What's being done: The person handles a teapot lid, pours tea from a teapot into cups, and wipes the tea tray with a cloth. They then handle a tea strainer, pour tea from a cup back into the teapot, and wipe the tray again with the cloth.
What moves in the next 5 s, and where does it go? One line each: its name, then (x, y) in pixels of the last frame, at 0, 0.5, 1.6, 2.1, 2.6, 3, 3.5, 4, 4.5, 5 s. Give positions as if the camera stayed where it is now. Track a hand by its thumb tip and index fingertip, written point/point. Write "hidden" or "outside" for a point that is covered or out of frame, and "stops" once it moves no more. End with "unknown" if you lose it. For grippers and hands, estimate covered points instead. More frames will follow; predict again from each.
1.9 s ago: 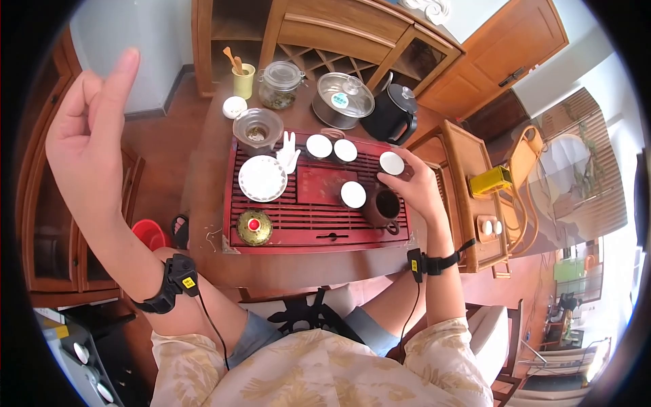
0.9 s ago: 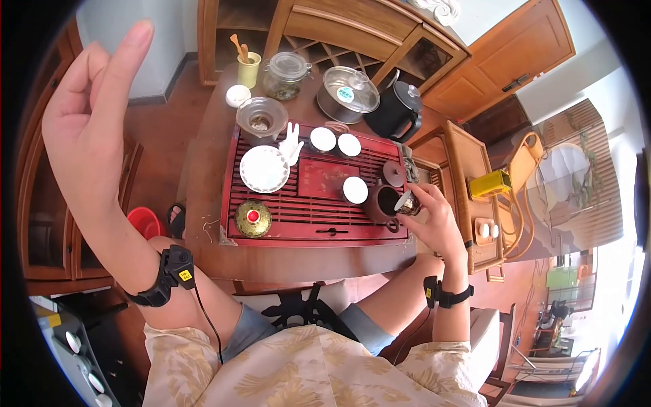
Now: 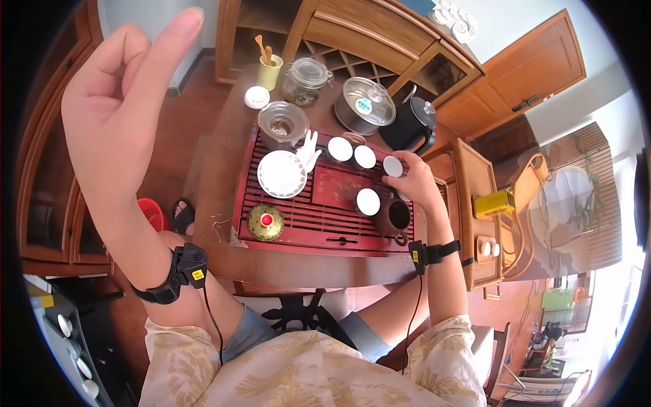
small teacup with white interior: (364, 158) (364, 158) (419, 218) (417, 213) (381, 159) (371, 161) stops
small teacup with white interior: (339, 151) (339, 151) (339, 151) (339, 151) (339, 151) (339, 151) (339, 149) (406, 176) (419, 216) (412, 187)
left hand: (169, 50)/(141, 92) (171, 43)/(135, 96) (172, 48)/(147, 93) (167, 49)/(142, 94) (171, 46)/(135, 98) (169, 46)/(132, 100) (177, 47)/(136, 101) (179, 53)/(146, 96) (200, 47)/(157, 99) (193, 48)/(152, 101)
right hand: (387, 179)/(393, 156) (355, 173)/(368, 146) (414, 232)/(423, 203) (412, 224)/(419, 193) (375, 170)/(383, 143) (360, 169)/(369, 143) (330, 161)/(346, 135) (395, 189)/(404, 164) (415, 230)/(424, 201) (403, 199)/(415, 171)

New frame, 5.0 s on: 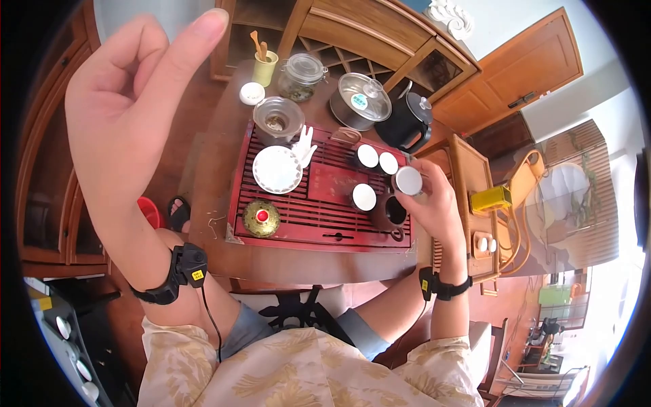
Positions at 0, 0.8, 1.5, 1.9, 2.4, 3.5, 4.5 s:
small teacup with white interior: (388, 164) (388, 164) (388, 164) (388, 164) (388, 164) (388, 164) (375, 179)
small teacup with white interior: (408, 181) (342, 150) stops
small teacup with white interior: (363, 197) (363, 197) (378, 191) (422, 211) (415, 210) (345, 176) (347, 176)
left hand: (189, 41)/(147, 95) (194, 45)/(141, 100) (198, 44)/(148, 96) (188, 48)/(148, 94) (184, 51)/(144, 97) (197, 48)/(141, 102) (212, 45)/(149, 100)
right hand: (399, 194)/(411, 166) (341, 164)/(352, 138) (367, 202)/(382, 174) (413, 219)/(425, 192) (415, 224)/(415, 192) (340, 185)/(357, 154) (368, 186)/(379, 152)

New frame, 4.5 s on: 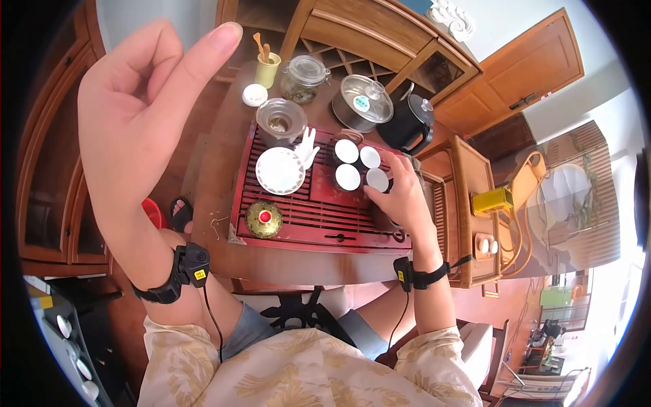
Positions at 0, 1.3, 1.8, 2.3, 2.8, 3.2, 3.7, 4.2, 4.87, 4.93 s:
brown clay teapot: (382, 217) (382, 217) (382, 217) (392, 214) (410, 230) (412, 230) (416, 230) (422, 227) (365, 160) (351, 158)
brown clay teapot lid: hidden (406, 182) (397, 210) (397, 211) (415, 228) (418, 228) (421, 228) (428, 225) (377, 157) (362, 155)
right hand: (370, 188)/(381, 154) (410, 184)/(413, 178) (404, 212)/(407, 204) (400, 238)/(408, 233) (426, 236)/(428, 231) (432, 238)/(431, 232) (446, 230)/(424, 220) (438, 221)/(432, 214) (375, 150)/(385, 131) (353, 148)/(367, 130)

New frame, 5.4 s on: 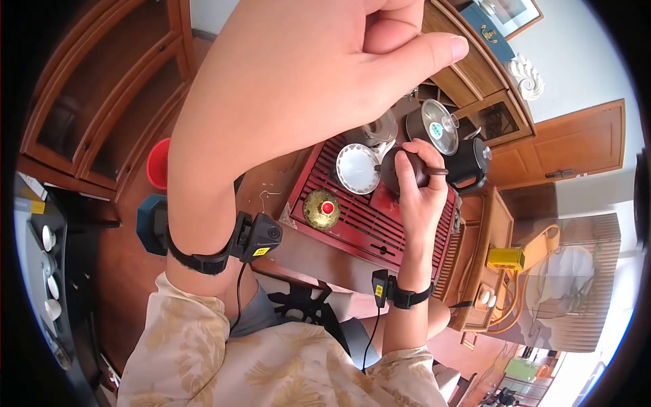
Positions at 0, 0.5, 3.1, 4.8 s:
left hand: (459, 39)/(353, 45) (466, 40)/(370, 42) (442, 51)/(343, 58) unknown

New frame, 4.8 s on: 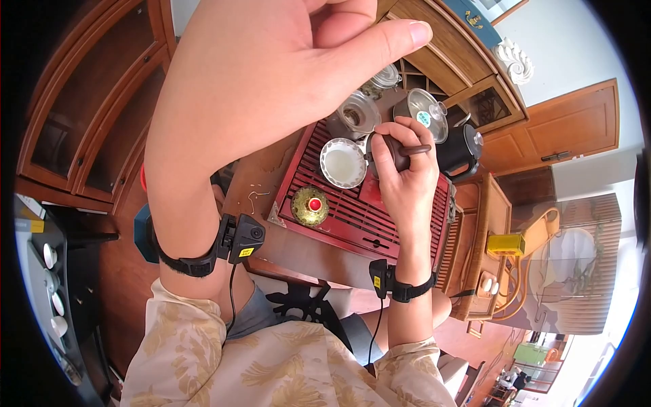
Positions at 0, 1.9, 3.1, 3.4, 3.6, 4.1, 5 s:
brown clay teapot: (391, 154) (387, 152) (394, 155) (442, 178) (471, 211) (450, 222) (441, 218)
brown clay teapot lid: (377, 155) hidden (385, 153) (449, 178) (475, 209) (455, 220) (448, 217)
right hand: (377, 142)/(382, 129) (374, 140)/(380, 128) (377, 143)/(384, 131) (450, 163)/(449, 149) (478, 199)/(476, 190) (457, 211)/(456, 204) (459, 220)/(442, 217)

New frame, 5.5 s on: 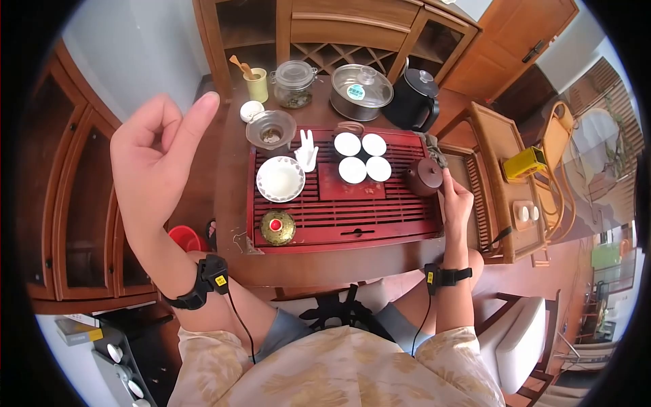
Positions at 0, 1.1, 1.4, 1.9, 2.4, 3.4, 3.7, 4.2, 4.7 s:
green-gold gaiwan lid with red knob: (278, 227) (278, 227) (278, 227) (278, 227) (277, 226) (271, 172) stops
left hand: (205, 103)/(160, 150) (301, 127)/(255, 149) (297, 145)/(263, 150) (291, 204)/(279, 162) (287, 231)/(275, 218) (287, 176)/(274, 167) (287, 177)/(277, 172) (291, 181)/(274, 167) (305, 199)/(285, 156)
right hand: (444, 172)/(438, 177) (425, 135)/(439, 166) (448, 138)/(441, 158) (454, 141)/(446, 158) (488, 143)/(475, 165) (524, 165)/(508, 176) stops

